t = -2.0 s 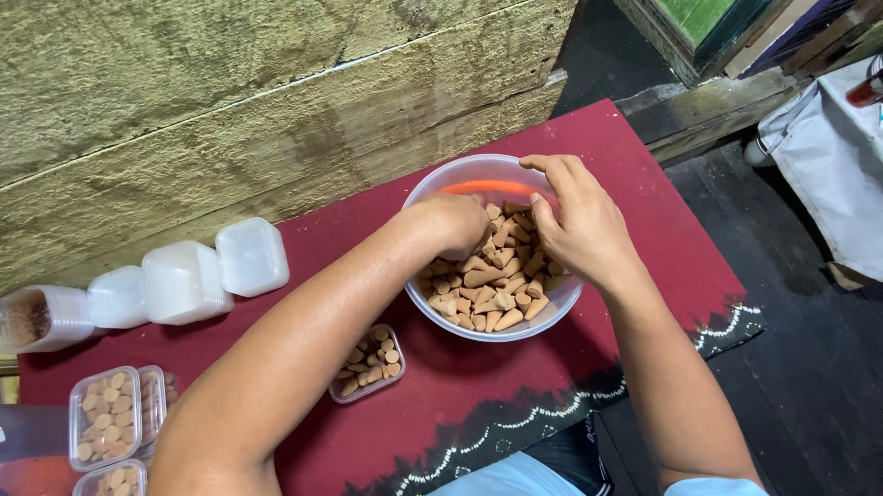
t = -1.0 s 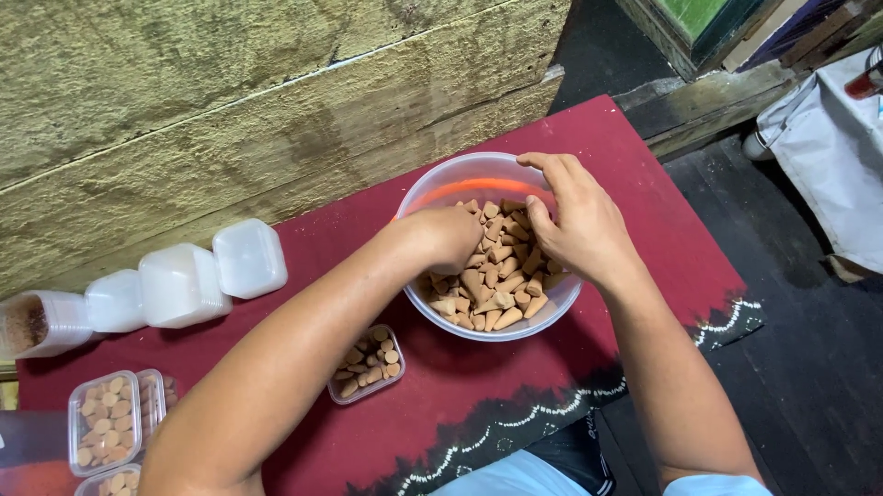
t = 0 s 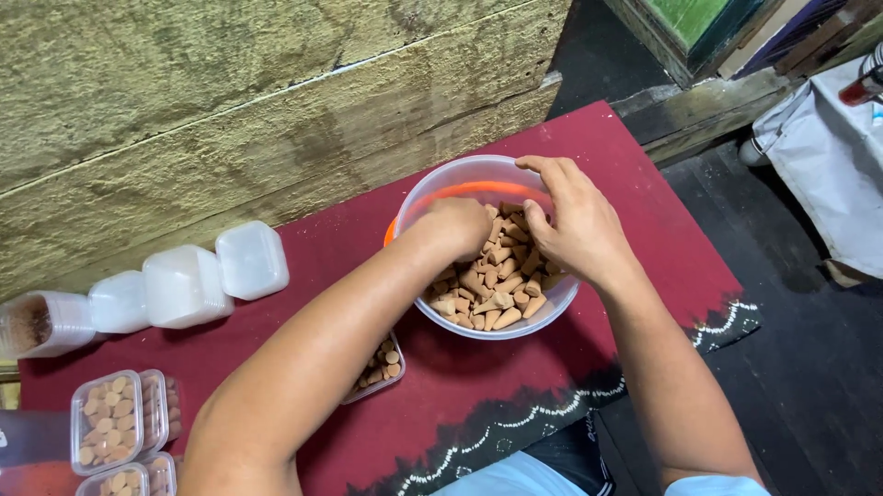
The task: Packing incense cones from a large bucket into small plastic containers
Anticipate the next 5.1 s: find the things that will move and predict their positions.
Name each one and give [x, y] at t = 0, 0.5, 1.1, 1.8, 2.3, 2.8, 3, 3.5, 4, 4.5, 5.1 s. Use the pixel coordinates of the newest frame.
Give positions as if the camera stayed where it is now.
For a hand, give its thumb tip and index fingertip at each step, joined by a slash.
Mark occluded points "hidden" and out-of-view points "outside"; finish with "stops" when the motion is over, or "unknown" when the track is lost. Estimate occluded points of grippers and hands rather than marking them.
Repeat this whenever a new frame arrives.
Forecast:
tan incense cone: hidden [469, 192] [466, 188] [288, 354] [317, 380] [312, 381] [314, 384] hidden hidden hidden hidden
tan incense cone: hidden hidden hidden [417, 389] [362, 360] hidden hidden hidden hidden hidden hidden
left hand: [474, 235]/[469, 232] [458, 210]/[460, 188] [455, 204]/[460, 183] [286, 365]/[280, 333] [328, 381]/[324, 371] [319, 385]/[316, 377] [321, 390]/[317, 381] [335, 396]/[330, 394] [325, 394]/[323, 394] [337, 344]/[337, 351] [446, 303]/[480, 261]
right hand: [531, 207]/[521, 162] [516, 233]/[508, 223] [498, 264]/[495, 251] [418, 398]/[407, 374] [366, 363]/[363, 358] [363, 354]/[367, 350] [367, 361]/[375, 355] [376, 375]/[381, 370] [380, 379]/[387, 377] [550, 277]/[553, 264] [515, 198]/[513, 156]

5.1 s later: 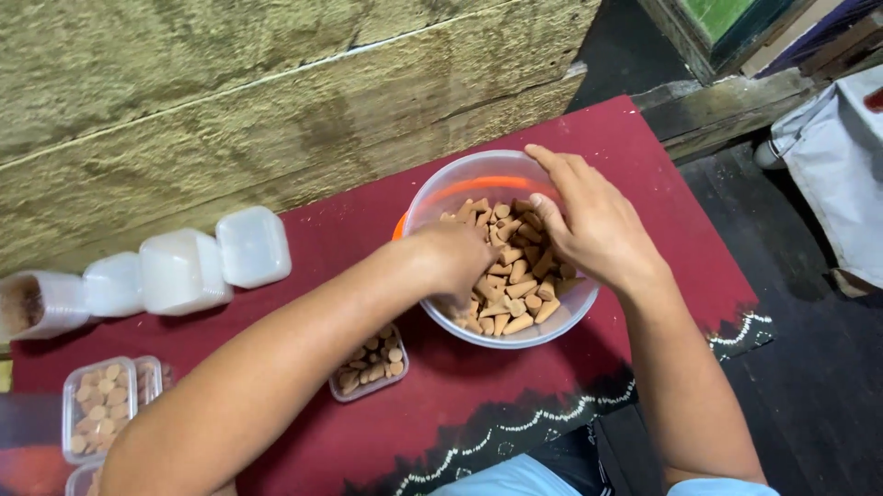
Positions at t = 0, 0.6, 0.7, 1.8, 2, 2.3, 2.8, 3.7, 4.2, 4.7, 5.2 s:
tan incense cone: hidden hidden hidden hidden [526, 278] [506, 261] [488, 169] stops
left hand: [452, 301]/[489, 257] [491, 213]/[486, 224] [480, 244]/[480, 252] [518, 314]/[513, 297] [512, 297]/[498, 289] [499, 265]/[494, 258] [488, 189]/[482, 176] [482, 189]/[476, 183] stops
right hand: [534, 196]/[533, 151] [538, 204]/[530, 149] [539, 205]/[530, 147] [543, 212]/[531, 149] [543, 212]/[531, 149] [542, 211]/[530, 148] [543, 211]/[530, 147] [530, 257]/[503, 224] [497, 269]/[478, 269] [527, 211]/[517, 202] [467, 297]/[459, 299]

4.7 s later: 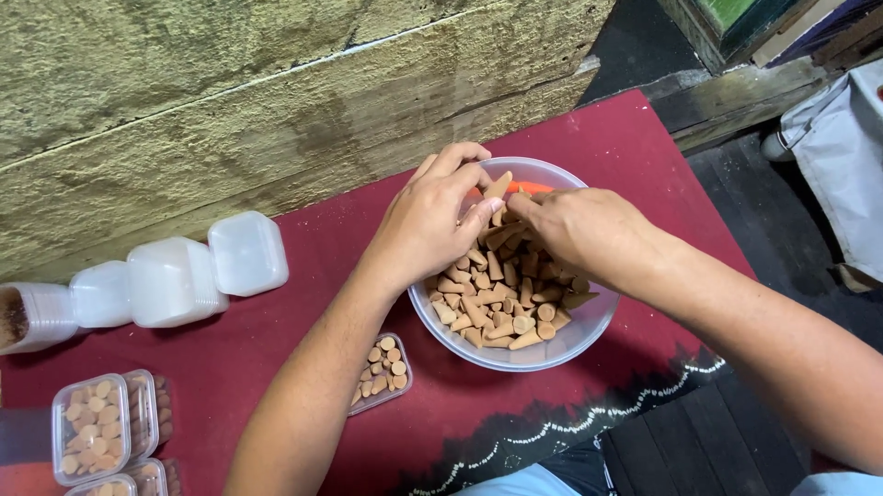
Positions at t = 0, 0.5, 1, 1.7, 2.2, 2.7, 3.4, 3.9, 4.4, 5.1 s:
tan incense cone: [498, 186] [499, 185] [490, 182] [257, 427] [301, 440] [301, 434] [354, 393] hidden hidden hidden
tan incense cone: hidden hidden hidden [423, 439] [355, 394] [343, 389] hidden hidden hidden hidden
left hand: [491, 207]/[486, 200] [495, 207]/[484, 200] [494, 203]/[476, 201] [278, 438]/[234, 457] [302, 461]/[280, 446] [303, 454]/[283, 446] [353, 410]/[352, 400] [364, 403]/[361, 403] [360, 396]/[365, 394] [288, 394]/[295, 393]
right hand: [540, 223]/[528, 213] [475, 314]/[466, 315] [558, 270]/[538, 257] [439, 441]/[406, 422] [362, 404]/[367, 402] [352, 400]/[353, 401] [372, 400]/[365, 381] [380, 393]/[381, 386] [381, 388]/[382, 387] [420, 432]/[411, 430]

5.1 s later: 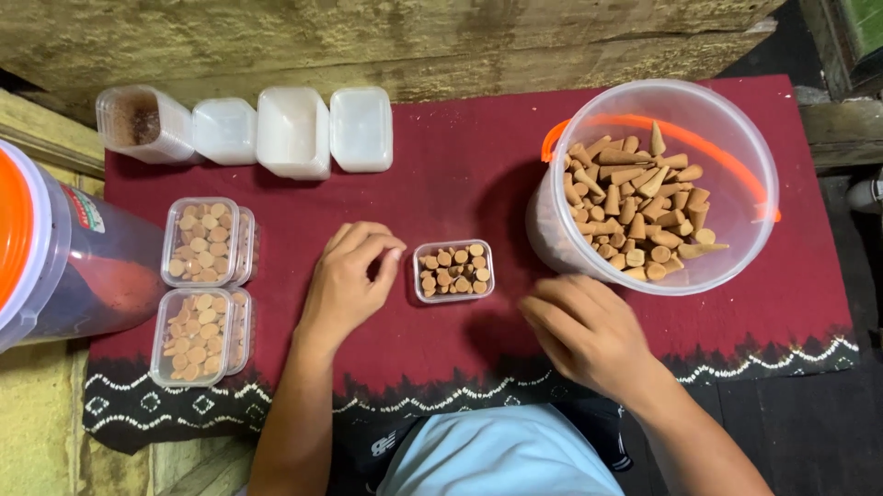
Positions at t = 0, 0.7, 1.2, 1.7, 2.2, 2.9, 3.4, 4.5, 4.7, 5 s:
tan incense cone: hidden hidden hidden [613, 156] [386, 259] [370, 277] [374, 274] [424, 274] stops
tan incense cone: hidden hidden hidden hidden hidden hidden hidden [500, 300] [473, 270] [469, 261]
left hand: [395, 252]/[401, 253] [534, 214]/[549, 211] [597, 173]/[586, 182] [618, 161]/[613, 158] [405, 271]/[399, 264] [379, 283]/[380, 278] [382, 279]/[384, 274] [423, 280]/[425, 269] stops
right hand: [530, 310]/[523, 305] [726, 150]/[727, 131] [721, 157]/[716, 129] [725, 162]/[727, 126] [620, 195]/[599, 184] [634, 233]/[614, 211] [668, 227]/[614, 170] [489, 314]/[496, 301] [470, 281]/[478, 273] [465, 272]/[472, 264]

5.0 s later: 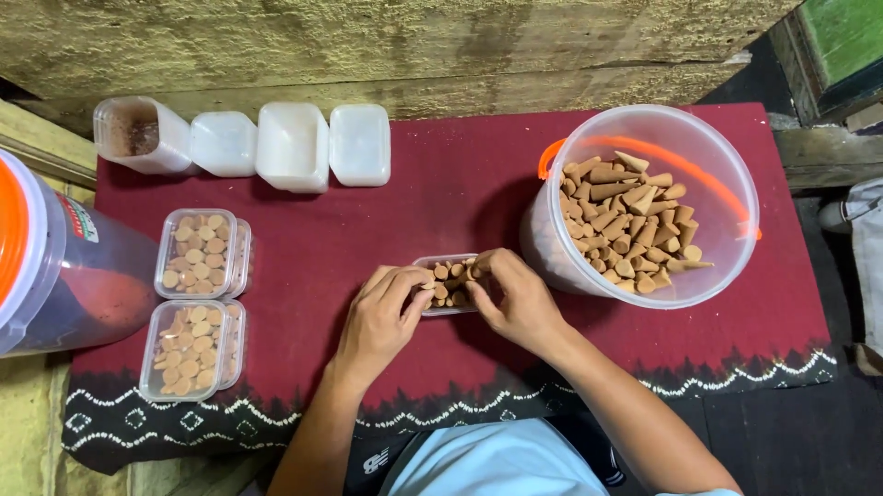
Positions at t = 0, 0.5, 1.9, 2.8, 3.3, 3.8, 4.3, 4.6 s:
left hand: [431, 290]/[428, 283] [450, 290]/[446, 286] [449, 288]/[449, 288] [436, 294]/[448, 288] [428, 286]/[440, 280] [526, 254]/[551, 248] [582, 214]/[590, 215] [582, 220]/[609, 217]
right hand: [468, 283]/[475, 276] [472, 285]/[476, 276] [465, 289]/[464, 283] [474, 288]/[468, 284] [538, 328]/[524, 319] [753, 159]/[767, 109] [760, 136]/[722, 105] [738, 142]/[720, 107]

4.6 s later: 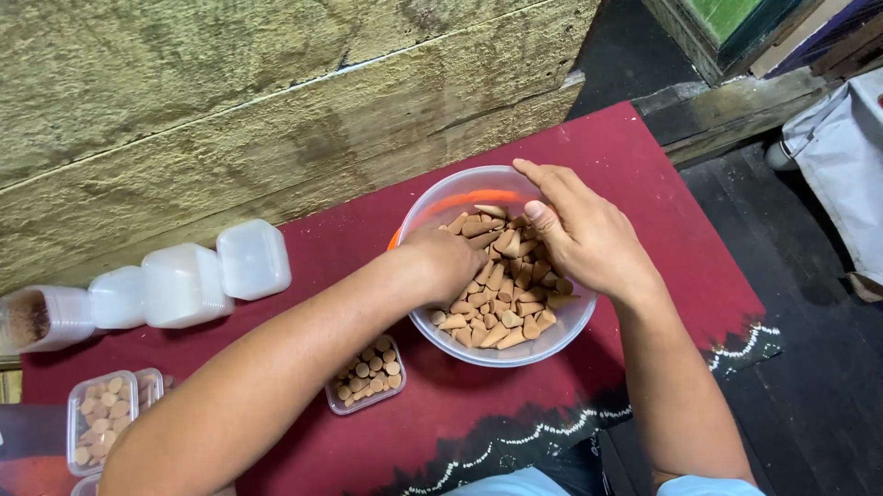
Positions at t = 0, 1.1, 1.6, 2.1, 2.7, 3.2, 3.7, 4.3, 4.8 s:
left hand: [457, 284]/[488, 270] [464, 187]/[456, 183] [458, 185]/[456, 182] [458, 189]/[452, 184] [455, 189]/[449, 184] stops
right hand: [530, 199]/[518, 162] [549, 204]/[527, 167] [505, 250]/[487, 251] [518, 256]/[514, 242] [520, 241]/[517, 236] [525, 251]/[513, 242] [520, 236]/[530, 243] [503, 234]/[510, 232] [511, 255]/[511, 249]

